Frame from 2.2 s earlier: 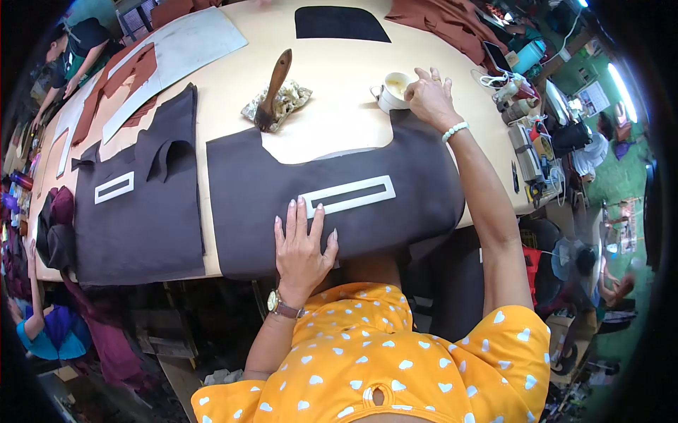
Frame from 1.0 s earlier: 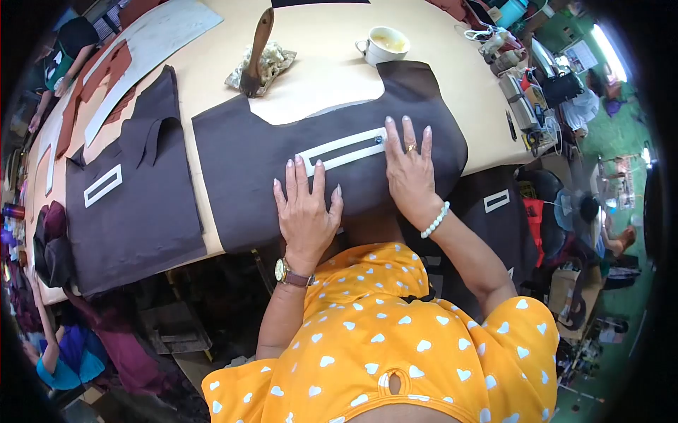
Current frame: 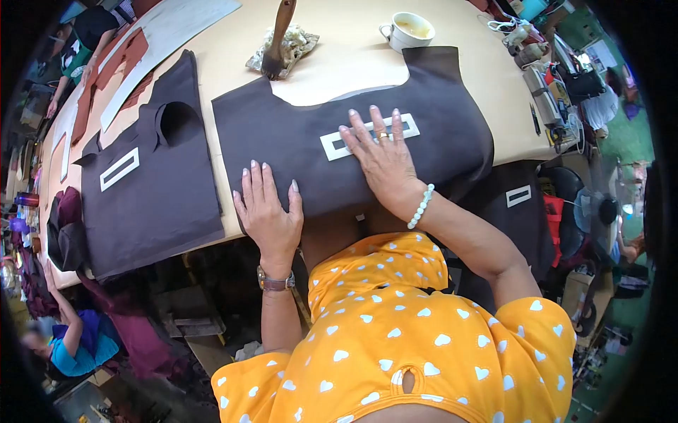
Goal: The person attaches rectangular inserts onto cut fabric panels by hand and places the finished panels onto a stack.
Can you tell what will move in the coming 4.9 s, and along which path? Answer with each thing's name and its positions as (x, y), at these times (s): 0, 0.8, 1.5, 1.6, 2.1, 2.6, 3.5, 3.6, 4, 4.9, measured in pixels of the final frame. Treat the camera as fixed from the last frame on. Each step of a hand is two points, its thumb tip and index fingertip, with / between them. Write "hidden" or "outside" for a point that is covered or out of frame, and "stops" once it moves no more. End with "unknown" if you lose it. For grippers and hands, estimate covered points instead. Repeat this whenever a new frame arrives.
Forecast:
dark brown fabric panel with white rectangular insert: (355, 153) (367, 151) (403, 148) (429, 155) (501, 304) (520, 277) (532, 245) stops
right hand: (364, 158)/(344, 126) (444, 118)/(446, 82) (472, 90)/(492, 71) (494, 106)/(515, 88) (548, 302)/(559, 295) (564, 248)/(575, 241) (551, 170)/(570, 167) (545, 159)/(566, 155) (439, 128)/(469, 100) (436, 128)/(457, 100)

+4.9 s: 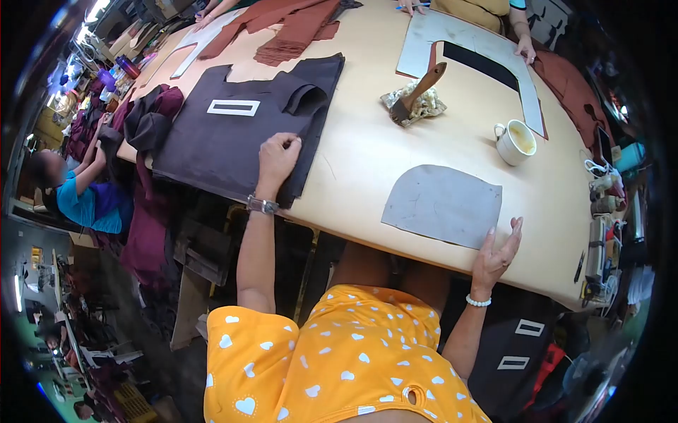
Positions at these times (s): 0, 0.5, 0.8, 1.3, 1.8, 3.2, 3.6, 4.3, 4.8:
dark brown fabric panel with white rectangular insert: (238, 126) (294, 160) (330, 188) (410, 220) (434, 214) (431, 214) (430, 214) stops
left hand: (296, 138)/(294, 138) (393, 207)/(389, 207) (430, 262)/(428, 256) (447, 265)/(450, 240) (416, 238)/(420, 213) (415, 237)/(419, 214) (416, 238)/(419, 214) (407, 235)/(408, 205) (362, 204)/(358, 176)
right hand: (495, 231)/(522, 218) (445, 226)/(477, 195) (454, 214)/(477, 180) (520, 204)/(541, 187) (535, 188)/(559, 175) (482, 237)/(471, 211) (473, 233)/(483, 210) (474, 237)/(477, 205) unknown

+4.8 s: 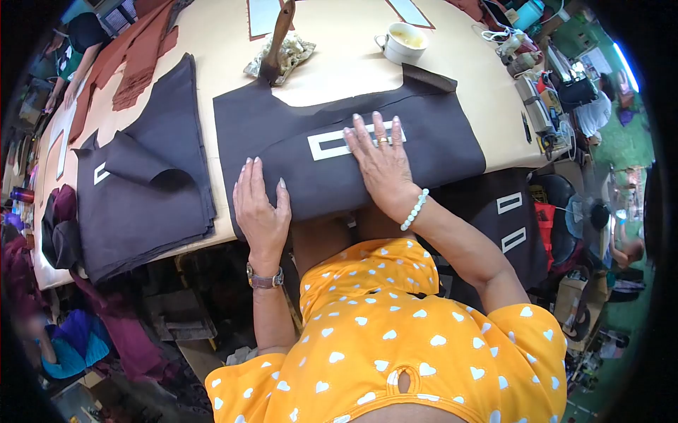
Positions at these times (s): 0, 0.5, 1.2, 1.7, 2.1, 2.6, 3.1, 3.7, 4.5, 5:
dark brown fabric panel with white rectangular insert: (347, 154) (347, 153) (362, 156) (372, 157) (415, 169) (496, 315) (505, 301) (503, 292) (518, 288) (518, 288)
left hand: (278, 184)/(257, 160) (276, 184)/(260, 162) (247, 163)/(227, 164) (239, 150)/(207, 128) (239, 157)/(229, 108) (482, 270)/(495, 265) (466, 286)/(489, 269) (455, 291)/(472, 263) (424, 202)/(423, 173) (207, 164)/(183, 164)

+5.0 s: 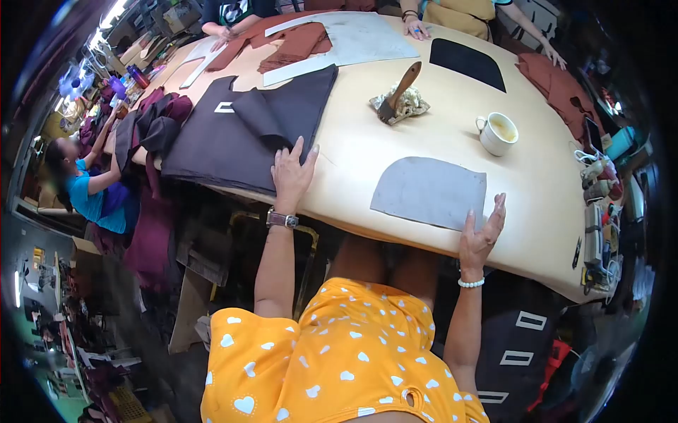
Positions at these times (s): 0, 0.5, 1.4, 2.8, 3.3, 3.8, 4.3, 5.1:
dark brown fabric panel with white rectangular insert: (238, 129) (281, 148) (412, 199) (426, 203) stops
left hand: (312, 149)/(294, 139) (361, 189)/(376, 169) (420, 227)/(425, 197) (404, 212)/(405, 185) (404, 212)/(405, 186) (406, 213)/(405, 187) (371, 197)/(367, 173) unknown
right hand: (473, 213)/(502, 195) (444, 208)/(472, 179) (507, 192)/(527, 165) (516, 146)/(506, 142) (478, 223)/(466, 195) (460, 218)/(472, 199) (468, 218)/(469, 188) (409, 199)/(403, 171)

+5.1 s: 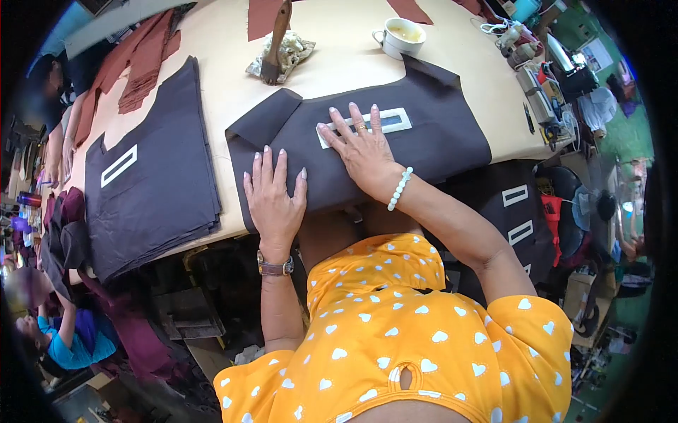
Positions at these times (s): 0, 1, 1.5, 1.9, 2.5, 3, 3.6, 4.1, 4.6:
dark brown fabric panel with white rectangular insert: (357, 144) (363, 142) (363, 142) (369, 142) (368, 162) (478, 246) (505, 260) (512, 213) (519, 207)
right hand: (344, 151)/(322, 125) (354, 151)/(332, 136) (434, 110)/(418, 86) (445, 92)/(463, 72) (448, 102)/(474, 85) (539, 256)/(543, 253) (553, 235)/(564, 225) (548, 172)/(559, 168) (551, 166)/(563, 170)

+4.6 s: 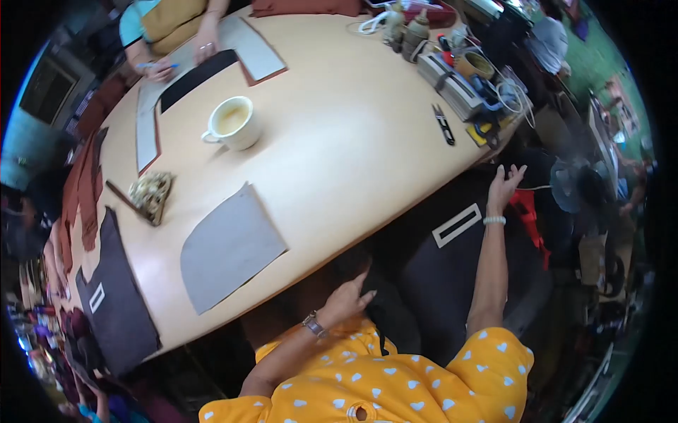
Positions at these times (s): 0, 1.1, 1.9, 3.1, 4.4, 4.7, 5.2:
left hand: (372, 295)/(366, 262) (159, 214)/(127, 203) (152, 213)/(129, 201) (157, 215)/(130, 202) (155, 209)/(133, 200) (156, 213)/(135, 203) (157, 212)/(125, 205)
right hand: (500, 166)/(520, 162) (130, 169)/(129, 179) (136, 224)/(134, 192) (150, 212)/(146, 200) (165, 227)/(160, 206) (160, 217)/(150, 196) (144, 221)/(135, 194)

